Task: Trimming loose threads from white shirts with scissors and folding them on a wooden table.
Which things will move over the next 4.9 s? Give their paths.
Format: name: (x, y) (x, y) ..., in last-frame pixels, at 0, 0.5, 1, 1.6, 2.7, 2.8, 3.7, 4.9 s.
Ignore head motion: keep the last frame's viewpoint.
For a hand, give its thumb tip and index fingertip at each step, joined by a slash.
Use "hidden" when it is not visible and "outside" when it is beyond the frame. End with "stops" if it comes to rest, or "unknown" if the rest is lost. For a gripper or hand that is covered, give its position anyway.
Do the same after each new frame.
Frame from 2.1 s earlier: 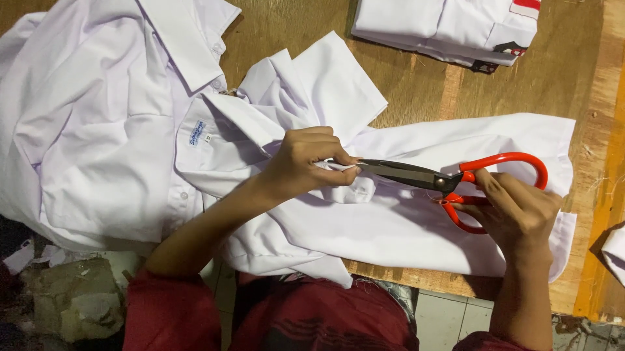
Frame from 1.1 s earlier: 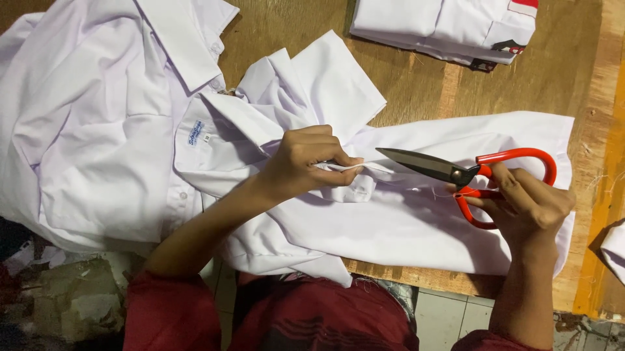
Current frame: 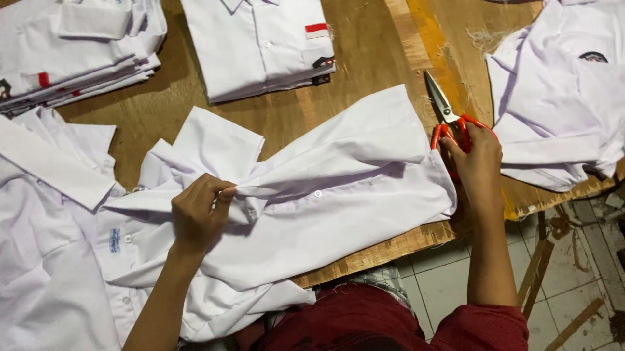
red-handled scissors: (450, 119) (443, 129) (444, 195) stops
white shirt with pocket badge: (283, 205) (280, 207) (274, 206) (288, 207) (291, 207) (294, 205) (319, 187) (333, 184)
left hand: (233, 187)/(232, 192) (210, 177)/(210, 182) (209, 171)/(209, 177) (262, 206)/(257, 204) (137, 160)/(135, 158) (145, 163)/(136, 168) (188, 178)/(181, 165) (191, 171)/(191, 171)
right hand: (442, 141)/(462, 126) (440, 156)/(451, 147) (389, 158)/(397, 149) (426, 138)/(443, 130) (307, 113)/(303, 100) (307, 121)/(319, 118) (299, 136)/(293, 134) (266, 116)/(279, 107)

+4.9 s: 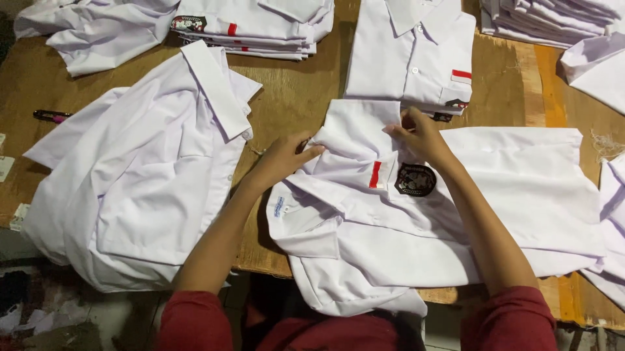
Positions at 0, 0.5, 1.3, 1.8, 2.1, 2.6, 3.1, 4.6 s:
white shirt with pocket badge: (430, 210) (426, 205) (422, 196) (417, 191) (416, 194) (418, 197) (414, 198) (420, 196)
left hand: (327, 145)/(319, 145) (316, 137)/(305, 114) (296, 146)/(312, 154) (296, 150)/(316, 149) (327, 217)/(326, 198) (314, 174)/(309, 176) (318, 170)/(312, 167) (317, 167)/(309, 170)
right hand: (387, 129)/(399, 127) (408, 82)/(423, 70) (389, 155)/(393, 122) (374, 202)/(368, 194) (375, 210)/(368, 201) (388, 216)/(386, 187) (331, 241)/(320, 211) (336, 167)/(341, 163)

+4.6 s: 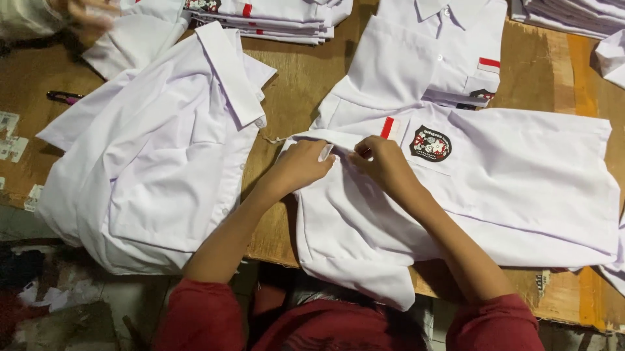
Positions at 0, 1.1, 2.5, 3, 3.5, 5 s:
left hand: (332, 157)/(324, 160) (325, 167)/(318, 174) (319, 164)/(319, 176) (320, 163)/(326, 139) (361, 146)/(359, 149) (357, 152)/(357, 157)
right hand: (351, 158)/(357, 154) (329, 162)/(339, 164) (321, 171)/(329, 169) (330, 167)/(334, 159) (373, 154)/(374, 147) (370, 169)/(373, 159)

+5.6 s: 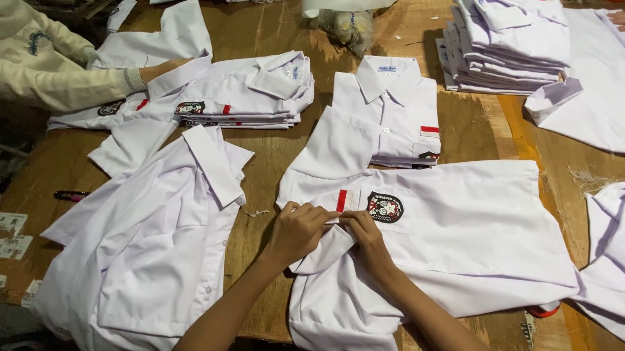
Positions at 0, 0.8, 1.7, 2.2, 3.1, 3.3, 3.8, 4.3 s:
white shirt with pocket badge: (415, 249) (408, 248) (411, 247) (410, 247) (402, 244) (396, 246) stops
left hand: (323, 223)/(336, 214) (313, 221)/(336, 212) (321, 225)/(335, 220) (332, 227)/(332, 228) (285, 203)/(284, 211) (265, 203)/(281, 202) (261, 206)/(274, 189) (259, 199)/(278, 187)
right hand: (348, 235)/(340, 226) (344, 232)/(340, 223) (337, 231)/(344, 225) (334, 239)/(329, 234) (334, 236)/(328, 225) (335, 241)/(325, 227) (279, 257)/(268, 246) (264, 260)/(264, 260)

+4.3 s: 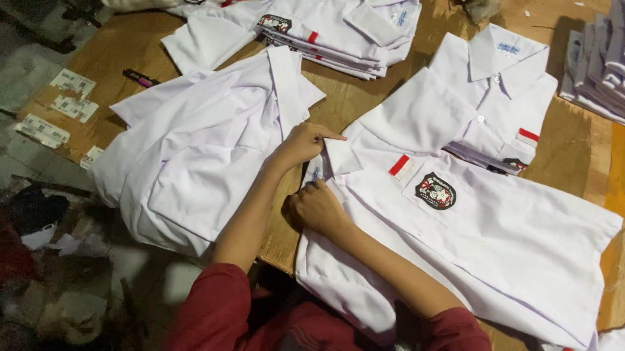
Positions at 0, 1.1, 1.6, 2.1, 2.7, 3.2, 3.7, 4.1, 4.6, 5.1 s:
left hand: (321, 144)/(345, 139) (331, 147)/(326, 154) (331, 149)/(326, 153) (329, 154)/(328, 153) (331, 152)/(329, 152) (292, 202)/(294, 198) (285, 210)/(289, 210) (295, 210)/(289, 209) (295, 207)/(289, 205) (294, 199)/(288, 198)
right hand: (303, 203)/(302, 203) (316, 214)/(310, 191) (315, 215)/(308, 189) (304, 229)/(297, 203) (287, 207)/(288, 201) (312, 148)/(316, 155) (312, 159)/(326, 159) (312, 160)/(327, 161) (305, 207)/(302, 190) (318, 230)/(315, 224)

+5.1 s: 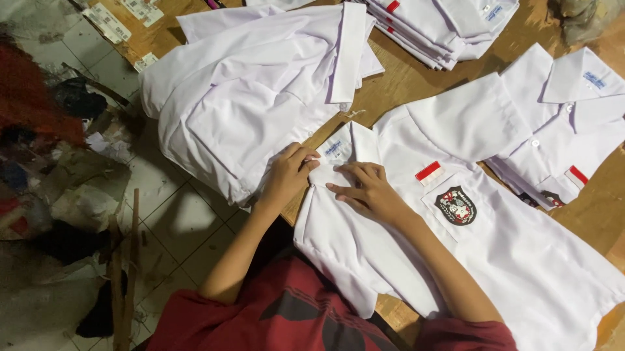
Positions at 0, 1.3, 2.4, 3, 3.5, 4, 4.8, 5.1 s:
left hand: (321, 162)/(316, 159) (312, 164)/(301, 160) (404, 156)/(406, 139) (435, 89)/(418, 92) (424, 100)/(397, 101) (375, 130)/(360, 129) (367, 143)/(362, 137) (364, 140)/(361, 136)
right hand: (335, 197)/(333, 191) (346, 120)/(352, 126) (468, 240)/(475, 220) (328, 196)/(340, 163) (331, 197)/(337, 167) (390, 120)/(391, 111) (393, 97)/(402, 113) (393, 98)/(407, 111)

